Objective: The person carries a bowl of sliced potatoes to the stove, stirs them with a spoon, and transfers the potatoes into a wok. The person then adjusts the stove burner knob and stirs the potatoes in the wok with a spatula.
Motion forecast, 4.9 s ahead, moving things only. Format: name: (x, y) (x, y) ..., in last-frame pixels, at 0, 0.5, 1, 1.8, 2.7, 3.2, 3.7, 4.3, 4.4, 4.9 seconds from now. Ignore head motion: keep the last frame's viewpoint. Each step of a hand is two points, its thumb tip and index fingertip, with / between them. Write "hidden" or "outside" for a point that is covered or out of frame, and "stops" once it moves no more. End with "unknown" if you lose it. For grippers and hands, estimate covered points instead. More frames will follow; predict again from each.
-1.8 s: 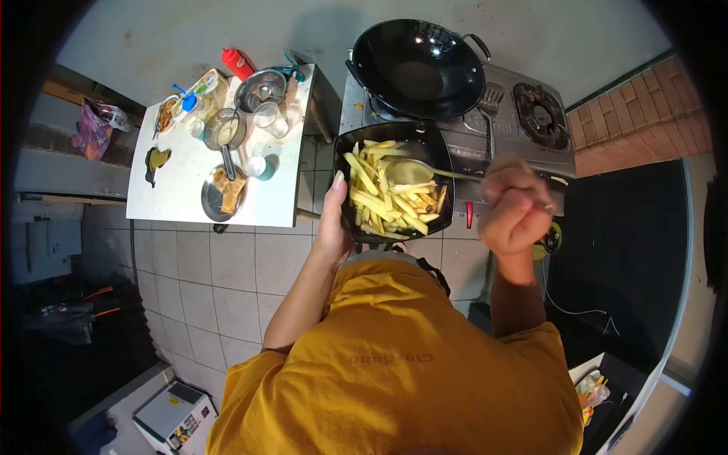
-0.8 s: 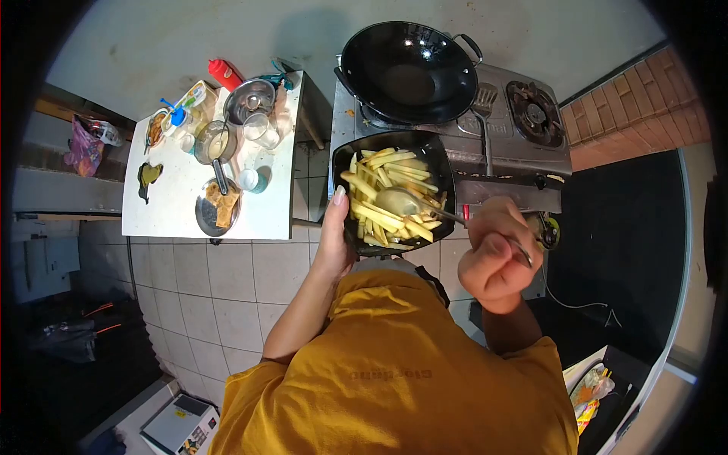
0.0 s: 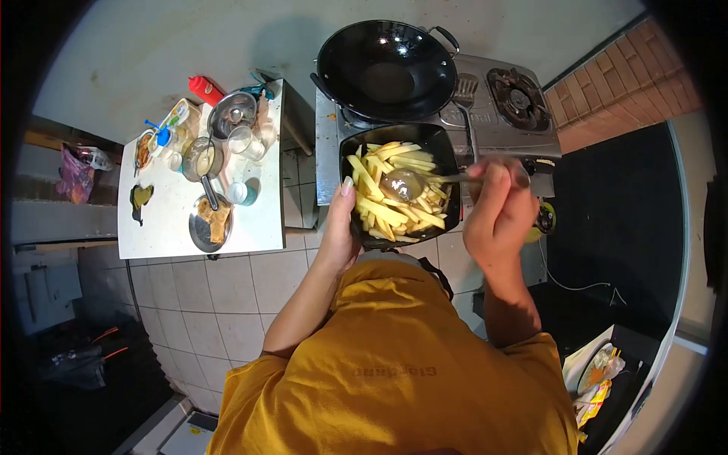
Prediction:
black square bowl of potato strips: (399, 185) (437, 193) (514, 221) (489, 199) (467, 205) (474, 197) (448, 185) (431, 164) (428, 161) (424, 161)
long metal spoon: (446, 179) (501, 195) (562, 239) (553, 227) (530, 227) (526, 216) (513, 196) (494, 181) (499, 169) (496, 149)
left hand: (346, 183)/(371, 171) (389, 179)/(410, 173) (487, 196)/(497, 192) (455, 168)/(470, 167) (429, 174)/(448, 173) (433, 175)/(453, 173) (400, 183)/(420, 172) (378, 161)/(399, 150) (376, 158)/(396, 145) (370, 157)/(395, 148)
right hand: (496, 169)/(479, 173) (536, 188)/(522, 189) (589, 244)/(573, 238) (578, 241)/(564, 235) (559, 263)/(543, 254) (555, 230)/(544, 229) (538, 212)/(534, 212) (529, 197)/(523, 196) (535, 191)/(528, 189) (537, 161)/(526, 157)

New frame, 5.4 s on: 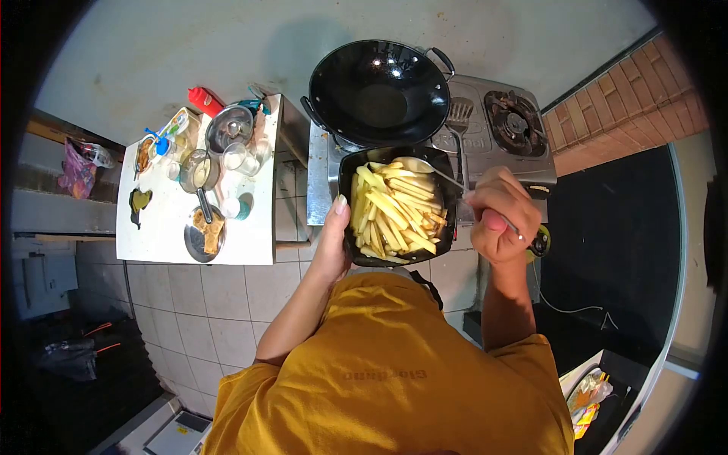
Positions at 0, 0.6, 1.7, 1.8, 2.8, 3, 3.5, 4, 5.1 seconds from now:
black square bowl of potato strips: (397, 206) (395, 204) (397, 203) (397, 201) (402, 190) (411, 188) (445, 195) (454, 198) (455, 206)
long metal spoon: (453, 182) (451, 203) (443, 194) (444, 196) (457, 188) (465, 189) (512, 203) (507, 210) (518, 202)
left hand: (338, 201)/(367, 188) (339, 199)/(365, 186) (346, 197)/(369, 186) (346, 196)/(369, 185) (354, 182)/(374, 169) (362, 180)/(382, 168) (396, 177)/(419, 171) (412, 179)/(433, 173) (410, 182)/(436, 177)
right hand: (468, 214)/(473, 198) (488, 219)/(481, 221) (486, 183)/(467, 188) (490, 185)/(472, 191) (501, 175)/(475, 184) (511, 181)/(484, 187) (567, 207)/(542, 207) (538, 207)/(515, 213) (573, 203)/(546, 203)

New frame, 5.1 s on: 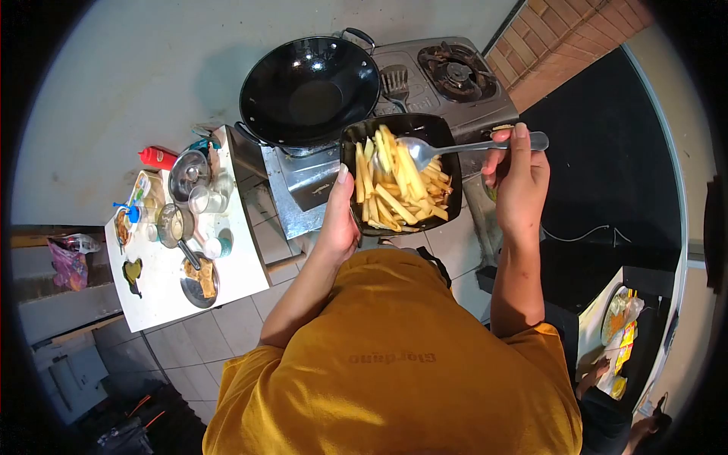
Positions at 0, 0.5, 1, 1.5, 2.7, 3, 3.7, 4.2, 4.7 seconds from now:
black square bowl of potato strips: (400, 175) (383, 185) (355, 261) (334, 379) (316, 338) (312, 336) (309, 338) stops
long metal spoon: (464, 148) (429, 159) (381, 235) (351, 368) (325, 314) (322, 312) (317, 315) (316, 316) (317, 307)
black stove burner knob: hidden hidden (346, 185) (346, 185) (347, 187) (347, 186) (347, 185) (347, 185) (334, 216)
left hand: (342, 168)/(373, 153) (328, 193)/(346, 174) (312, 285)/(329, 261) (301, 393)/(315, 369) (289, 362)/(293, 337) (286, 359)/(294, 334) (281, 360)/(290, 335) (281, 362)/(290, 336) (277, 357)/(287, 330)
right hand: (525, 128)/(496, 138) (470, 138)/(457, 136) (400, 221)/(394, 210) (363, 363)/(357, 354) (341, 191)/(353, 184) (341, 190)/(352, 183) (341, 189)/(353, 182) (341, 189)/(353, 182) (333, 220)/(347, 212)

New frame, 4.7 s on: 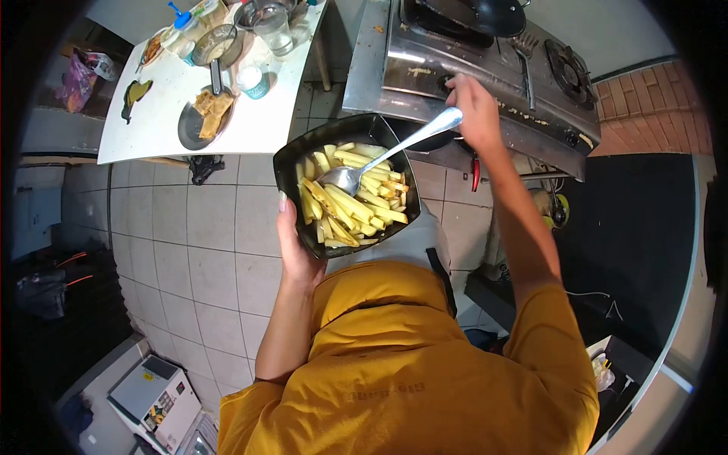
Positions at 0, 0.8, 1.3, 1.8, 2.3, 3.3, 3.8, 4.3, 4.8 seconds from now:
black square bowl of potato strips: (347, 187) (537, 72) (556, 38) (547, 19) (539, 9) (528, 4) (529, 7) (514, 1) outside
long metal spoon: (390, 152) (585, 73) (593, 58) (586, 38) (589, 26) (587, 34) (581, 35) (573, 25) (566, 20)
left hand: (280, 199)/(314, 173) (512, 46)/(503, 56) (531, 3)/(525, 20) outside/(513, 3) outside outside outside outside outside
right hand: (451, 81)/(458, 92) (611, 70)/(598, 74) (625, 68)/(611, 69) (618, 48)/(602, 47) (626, 37)/(610, 37) (625, 67)/(615, 56) (615, 59)/(606, 54) (613, 53)/(603, 48) (606, 36)/(591, 37)

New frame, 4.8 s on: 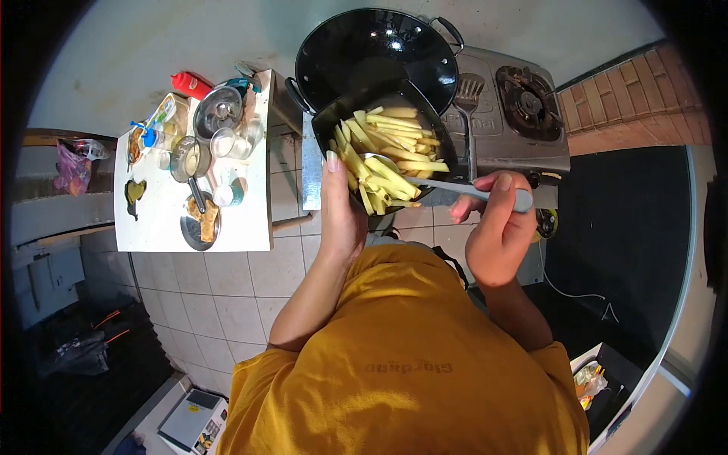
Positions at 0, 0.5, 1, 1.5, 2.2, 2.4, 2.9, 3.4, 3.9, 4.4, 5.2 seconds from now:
black square bowl of potato strips: (382, 149) (377, 136) (377, 132) (372, 130) (367, 129) (364, 129) (361, 127) (361, 132) (348, 163) (299, 191) (318, 176)
long metal spoon: (440, 184) (457, 150) (428, 160) (401, 188) (426, 155) (435, 143) (445, 120) (452, 102) (467, 103) (420, 92) (417, 128)
small bunch of potato strips: hidden hidden hidden hidden (353, 130) (356, 120) (351, 89) (343, 70) (380, 73) (364, 81) (343, 88)
left hand: (325, 158)/(357, 136) (314, 148)/(348, 123) (320, 143)/(347, 124) (310, 144)/(343, 122) (303, 143)/(333, 116) (300, 143)/(331, 115) (297, 141)/(324, 114) (295, 144)/(330, 120) (287, 174)/(314, 152) (242, 216)/(266, 186) (259, 194)/(287, 169)
right hand: (502, 184)/(480, 188) (531, 149)/(503, 156) (490, 166)/(471, 166) (443, 218)/(438, 208) (494, 153)/(470, 160) (509, 141)/(478, 149) (522, 118)/(493, 128) (540, 104)/(505, 110) (550, 109)/(520, 113) (460, 87)/(444, 93) (508, 124)/(481, 124)

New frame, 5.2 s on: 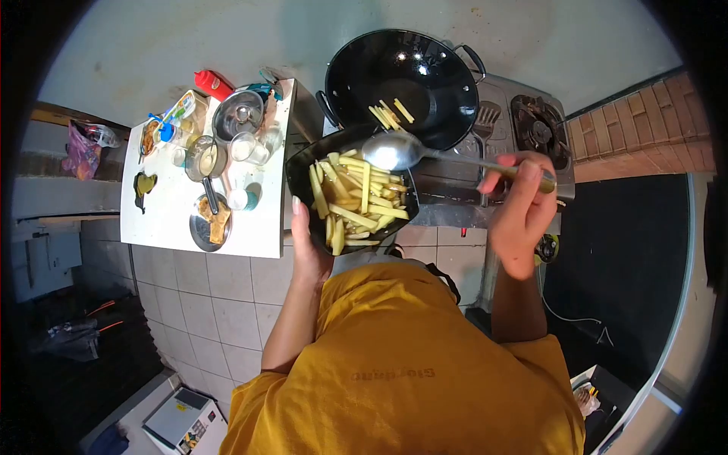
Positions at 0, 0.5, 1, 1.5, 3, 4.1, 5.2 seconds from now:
black square bowl of potato strips: (351, 191) (377, 192) (373, 189) (374, 183) (375, 174) (345, 181) (319, 160)
long metal spoon: (455, 158) (465, 174) (440, 164) (435, 170) (415, 187) (452, 122) (410, 115)
small bunch of potato strips: hidden hidden hidden (369, 197) (344, 170) (385, 98) (375, 104)
left hand: (294, 203)/(320, 181) (321, 195)/(345, 175) (318, 193)/(337, 175) (321, 184)/(344, 170) (319, 185)/(346, 162) (293, 194)/(316, 175) (262, 174)/(291, 156)
right hand: (533, 162)/(509, 160) (506, 180)/(496, 177) (483, 148)/(467, 157) (482, 138)/(462, 156) (467, 183)/(452, 185) (512, 128)/(488, 131) (425, 112)/(423, 111)

